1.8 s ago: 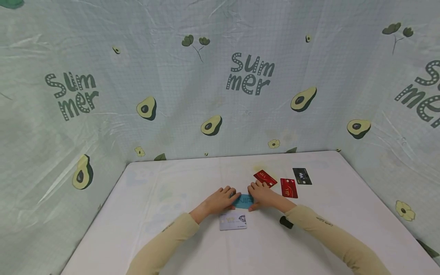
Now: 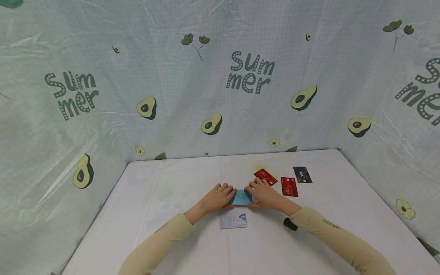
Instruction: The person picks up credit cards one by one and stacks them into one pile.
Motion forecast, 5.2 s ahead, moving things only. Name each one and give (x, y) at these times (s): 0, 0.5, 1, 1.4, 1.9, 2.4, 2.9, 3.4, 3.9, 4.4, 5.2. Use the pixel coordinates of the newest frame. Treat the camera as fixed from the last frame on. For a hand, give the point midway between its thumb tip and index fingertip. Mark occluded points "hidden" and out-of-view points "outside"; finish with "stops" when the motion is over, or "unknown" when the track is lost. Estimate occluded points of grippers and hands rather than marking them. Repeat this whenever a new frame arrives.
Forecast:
blue VIP card: (242, 198) (240, 200) (239, 201) (239, 203) (237, 208) (235, 214) (234, 217) stops
left hand: (232, 198) (230, 200) (230, 202) (228, 206) (227, 211) (225, 216) (224, 219) stops
right hand: (243, 198) (242, 200) (243, 201) (244, 204) (243, 208) (241, 214) (240, 217) (239, 219) stops

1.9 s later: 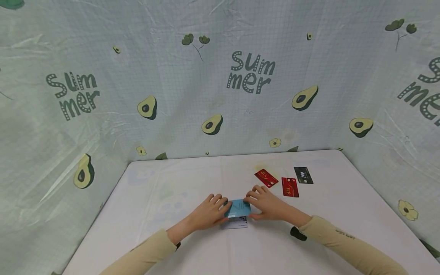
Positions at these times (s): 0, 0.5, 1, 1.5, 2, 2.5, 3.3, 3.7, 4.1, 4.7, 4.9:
blue VIP card: (237, 209) (235, 214) (234, 217) (234, 219) stops
left hand: (227, 211) (225, 216) (224, 220) (224, 222) stops
right hand: (243, 209) (241, 215) (240, 217) (240, 219) stops

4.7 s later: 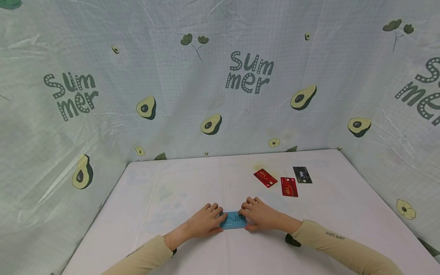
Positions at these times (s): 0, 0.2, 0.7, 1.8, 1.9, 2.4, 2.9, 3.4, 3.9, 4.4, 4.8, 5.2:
blue VIP card: (233, 220) (233, 220) (232, 220) (240, 215) stops
left hand: (222, 223) (222, 223) (223, 222) (223, 214) (223, 213) (227, 204) (235, 196) (246, 187) (252, 178) (256, 174) (256, 177) (255, 179)
right hand: (239, 221) (239, 221) (238, 221) (247, 215) (248, 215) (257, 206) (265, 196) (270, 187) (270, 181) stops

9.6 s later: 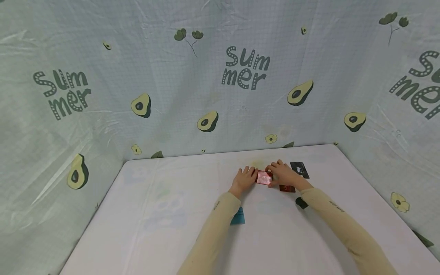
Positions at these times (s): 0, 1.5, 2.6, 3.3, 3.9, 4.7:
red VIP card: (264, 178) (264, 179) (260, 182) (256, 186) (251, 188) (246, 195)
left hand: (252, 174) (254, 177) (252, 182) (247, 186) (243, 189) (236, 196)
right hand: (264, 179) (264, 180) (259, 183) (255, 187) (251, 189) (246, 196)

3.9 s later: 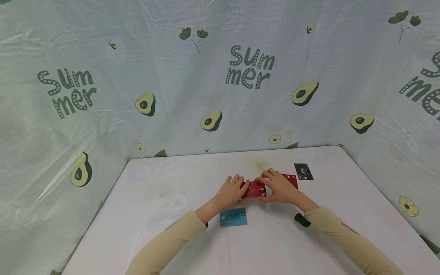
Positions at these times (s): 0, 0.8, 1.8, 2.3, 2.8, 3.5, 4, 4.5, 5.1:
red VIP card: (254, 189) (249, 196) (238, 203) (235, 208) (235, 213) (234, 215) stops
left hand: (246, 190) (239, 197) (229, 206) (226, 210) (226, 216) (225, 217) stops
right hand: (254, 190) (249, 197) (240, 205) (238, 209) (239, 213) (238, 215) stops

